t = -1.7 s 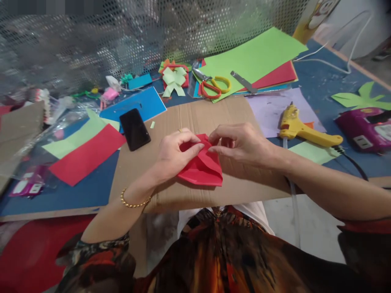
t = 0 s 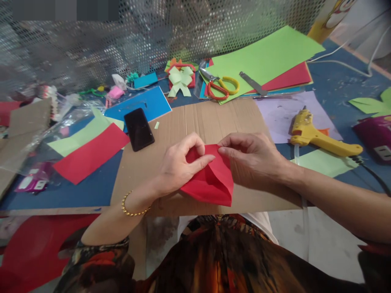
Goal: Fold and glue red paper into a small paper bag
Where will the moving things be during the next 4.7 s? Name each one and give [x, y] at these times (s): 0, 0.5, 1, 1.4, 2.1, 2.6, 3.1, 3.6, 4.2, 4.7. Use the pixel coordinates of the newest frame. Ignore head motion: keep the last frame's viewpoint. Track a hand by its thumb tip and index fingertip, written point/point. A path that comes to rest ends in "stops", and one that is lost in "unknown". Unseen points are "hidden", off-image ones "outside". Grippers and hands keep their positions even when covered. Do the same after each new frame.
left hand: [213, 155]/[200, 157] [212, 157]/[211, 141] [201, 143]/[211, 139] [207, 147]/[213, 143] [207, 149]/[210, 141] [207, 150]/[211, 143] [208, 151]/[213, 145] [208, 153]/[215, 146] stops
right hand: [217, 149]/[216, 156] [218, 149]/[218, 158] [218, 149]/[219, 157] [215, 149]/[218, 158] [216, 147]/[216, 148] [213, 150]/[214, 151] [209, 156]/[217, 154] [208, 156]/[217, 155] [208, 155]/[219, 158] [209, 158]/[215, 162]

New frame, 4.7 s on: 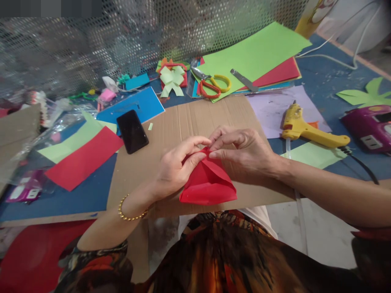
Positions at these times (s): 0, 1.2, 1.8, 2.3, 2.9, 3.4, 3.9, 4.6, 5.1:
folded red paper bag: [207, 178] [204, 182] [205, 181] [206, 182] [203, 182] [202, 177] [201, 177] [202, 168] [202, 180]
left hand: [202, 152]/[210, 146] [199, 154]/[210, 141] [203, 154]/[207, 138] [219, 161]/[201, 139] [222, 155]/[197, 166] [205, 151]/[199, 161] [203, 152]/[206, 158] [198, 144]/[201, 151] [209, 154]/[206, 153]
right hand: [202, 156]/[209, 160] [205, 153]/[209, 159] [208, 152]/[213, 159] [210, 151]/[217, 158] [208, 151]/[214, 158] [206, 151]/[217, 159] [204, 156]/[216, 159] [293, 71]/[270, 112] [217, 158]/[208, 151]

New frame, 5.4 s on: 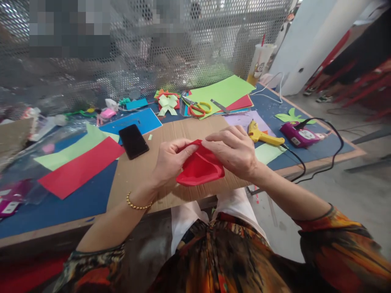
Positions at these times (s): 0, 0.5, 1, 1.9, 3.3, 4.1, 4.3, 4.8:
yellow hot glue gun: [258, 134] [258, 134] [258, 135] [262, 144] [246, 146] stops
left hand: [202, 145]/[201, 149] [195, 149]/[203, 151] [193, 146]/[200, 149] [196, 148]/[201, 150] stops
right hand: [210, 146]/[202, 147] [220, 144]/[216, 145] [265, 141]/[264, 135] [248, 154]/[244, 156] [239, 158]/[247, 163] [237, 158]/[244, 161] [236, 159]/[245, 163] [237, 159]/[247, 165]

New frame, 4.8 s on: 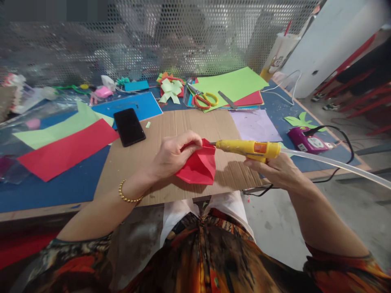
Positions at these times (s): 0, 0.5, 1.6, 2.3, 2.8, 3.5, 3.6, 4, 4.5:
yellow hot glue gun: [251, 150] [251, 150] [247, 154] [247, 153] [251, 154] [256, 155] [256, 155] [260, 153] [259, 156]
left hand: [196, 144]/[201, 148] [196, 144]/[201, 148] [196, 144]/[201, 149] [196, 144]/[201, 150] [199, 145]/[202, 151] [202, 151]/[204, 157] [204, 152]/[204, 156] [207, 154]/[205, 155] [200, 148]/[202, 153]
right hand: [238, 160]/[248, 167] [238, 160]/[250, 168] [238, 161]/[256, 166] [238, 163]/[256, 166] unknown

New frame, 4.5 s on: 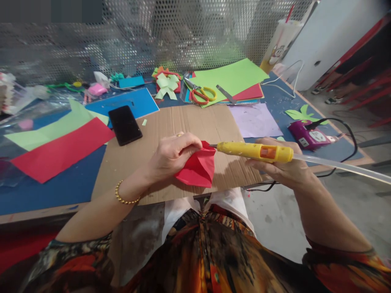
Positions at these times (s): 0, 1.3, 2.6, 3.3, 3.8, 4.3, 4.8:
yellow hot glue gun: [258, 152] [252, 154] hidden [272, 119] [274, 119] [285, 122] [259, 146]
left hand: [197, 145]/[200, 151] [198, 144]/[201, 151] [194, 144]/[197, 148] [192, 141]/[194, 144] [192, 143]/[195, 146] [192, 144]/[197, 149] [195, 144]/[199, 151]

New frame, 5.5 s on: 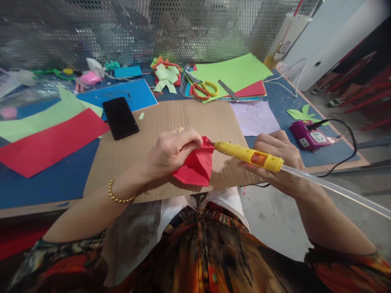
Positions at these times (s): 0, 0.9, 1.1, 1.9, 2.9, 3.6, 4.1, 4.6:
yellow hot glue gun: [250, 156] [250, 160] [251, 155] [251, 152] [270, 141] [262, 142] stops
left hand: [196, 141]/[201, 148] [197, 141]/[200, 148] [199, 142]/[201, 150] [199, 142]/[201, 148] [196, 141]/[199, 147] [199, 142]/[200, 150] [203, 149]/[201, 155] [201, 150]/[204, 157]
right hand: [239, 162]/[256, 165] [244, 162]/[260, 167] [238, 166]/[256, 164] [237, 164]/[254, 163] [254, 153]/[247, 151] [261, 139]/[255, 161] [254, 147]/[258, 164] [252, 152]/[246, 156]

